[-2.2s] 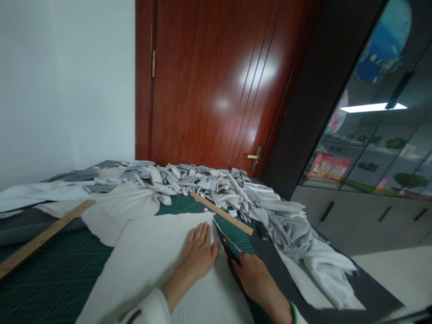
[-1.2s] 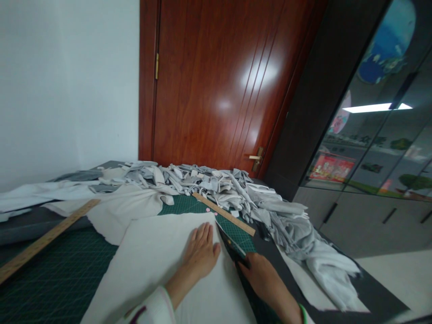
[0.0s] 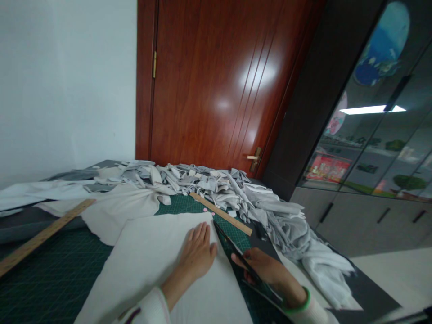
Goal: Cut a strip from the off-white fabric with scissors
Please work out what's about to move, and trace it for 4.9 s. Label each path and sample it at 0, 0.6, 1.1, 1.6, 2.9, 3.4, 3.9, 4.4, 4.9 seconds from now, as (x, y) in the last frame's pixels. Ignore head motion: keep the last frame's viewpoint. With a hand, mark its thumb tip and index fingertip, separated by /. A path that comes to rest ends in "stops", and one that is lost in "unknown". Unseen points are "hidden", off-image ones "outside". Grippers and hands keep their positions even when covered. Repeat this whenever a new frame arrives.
black-handled scissors: (246, 264) (240, 259) (232, 253) (231, 252) (231, 247) (228, 240) (237, 238) (246, 236) (259, 232)
right hand: (231, 255)/(246, 275) (225, 245)/(236, 263) (225, 245)/(231, 264) (226, 246)/(232, 262) (229, 252)/(237, 258) (225, 242)/(229, 251) unknown

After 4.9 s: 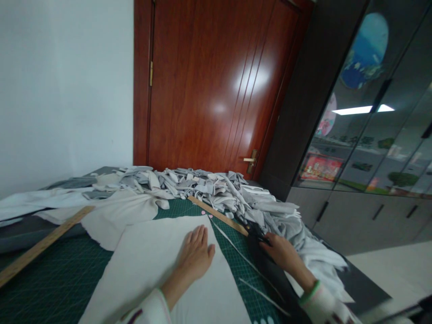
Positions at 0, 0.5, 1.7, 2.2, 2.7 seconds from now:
large off-white fabric panel: (165, 270) (165, 270) (165, 270) (165, 270) (163, 282)
long thin off-white fabric strip: (244, 257) (244, 257) (256, 248) hidden hidden
left hand: (212, 245)/(207, 230) (212, 245)/(207, 229) (212, 244)/(207, 228) (211, 242)/(206, 226) (208, 265)/(198, 238)
right hand: (263, 243)/(263, 241) (261, 243)/(260, 237) (273, 250)/(275, 255) unknown

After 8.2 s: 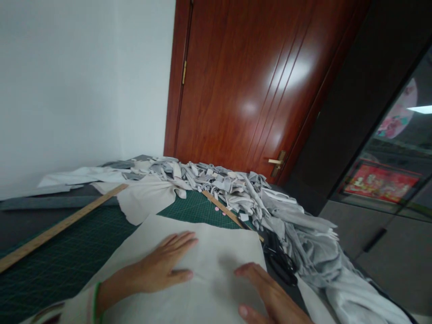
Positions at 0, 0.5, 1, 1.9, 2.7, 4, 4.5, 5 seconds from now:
large off-white fabric panel: (196, 279) (184, 263) stops
short wooden ruler: (227, 212) (227, 212) (223, 210) (232, 165) (208, 237) (191, 239) (198, 241) (198, 244)
left hand: (188, 277)/(200, 244) (189, 281)/(195, 244) (189, 276)/(197, 243) (187, 276)/(197, 245) (189, 263)/(191, 234) (190, 260)/(193, 234) (190, 260)/(191, 236) (188, 270)/(199, 242)

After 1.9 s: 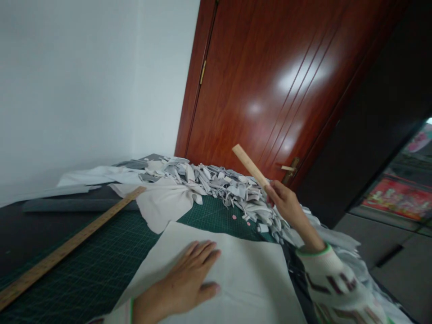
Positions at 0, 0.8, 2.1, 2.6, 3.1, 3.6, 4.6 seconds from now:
short wooden ruler: (255, 172) (227, 246) (210, 246) (218, 250) (217, 253) (217, 247) (215, 244)
left hand: (214, 291)/(222, 256) (216, 276)/(214, 243) (215, 273)/(215, 243) (216, 273)/(213, 245) (216, 285)/(225, 254) (215, 280)/(216, 247) (211, 274)/(214, 244)
right hand: (266, 188)/(268, 198) (231, 252)/(229, 246) (293, 272)/(285, 261) (296, 265)/(295, 258) (262, 264)/(259, 258) (260, 258)/(257, 253) (255, 257)/(254, 251)

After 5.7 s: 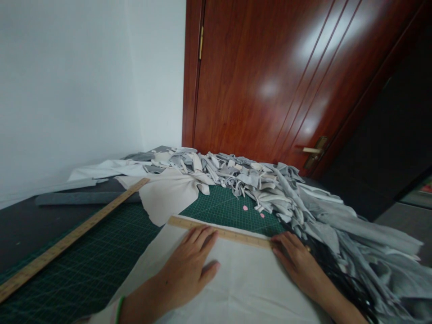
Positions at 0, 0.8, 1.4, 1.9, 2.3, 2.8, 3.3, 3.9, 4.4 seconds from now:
short wooden ruler: (221, 233) (220, 229) (221, 231) (223, 236) (219, 234) (211, 235) (212, 235) (216, 233) (216, 233)
pink tailor's chalk: (245, 208) (245, 208) (245, 207) (240, 214) (189, 212) (178, 217) (182, 217) (200, 221) (211, 223)
left hand: (216, 264)/(220, 236) (214, 258)/(219, 234) (214, 259)/(219, 234) (218, 270)/(221, 238) (217, 271)/(220, 239) (219, 268)/(215, 235) (217, 275)/(214, 240) stops
right hand: (276, 247)/(271, 245) (299, 229)/(292, 231) (246, 208)/(244, 207) (240, 215)/(244, 218) (190, 216)/(192, 218) (180, 217)/(180, 222) (183, 219)/(183, 223) (203, 222)/(203, 227) (214, 223)/(214, 230)

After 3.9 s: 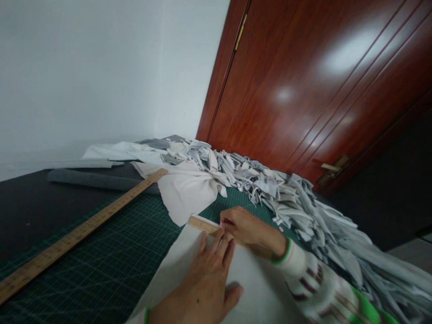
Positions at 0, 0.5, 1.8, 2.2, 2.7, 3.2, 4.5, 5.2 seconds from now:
pink tailor's chalk: (223, 225) (234, 229) hidden hidden hidden hidden hidden hidden
left hand: (241, 290)/(235, 244) (240, 289)/(237, 247) (238, 281)/(238, 244) (238, 278)/(239, 243) (235, 275)/(240, 242) (236, 274)/(240, 243) (234, 272)/(240, 241) (229, 262)/(241, 241)
right hand: (224, 225)/(224, 232) (235, 229)/(235, 237) (266, 241)/(268, 248) (276, 244)/(278, 252) (286, 246)/(287, 254) (293, 249)/(294, 258) (299, 250)/(297, 258) (298, 251)/(292, 254)

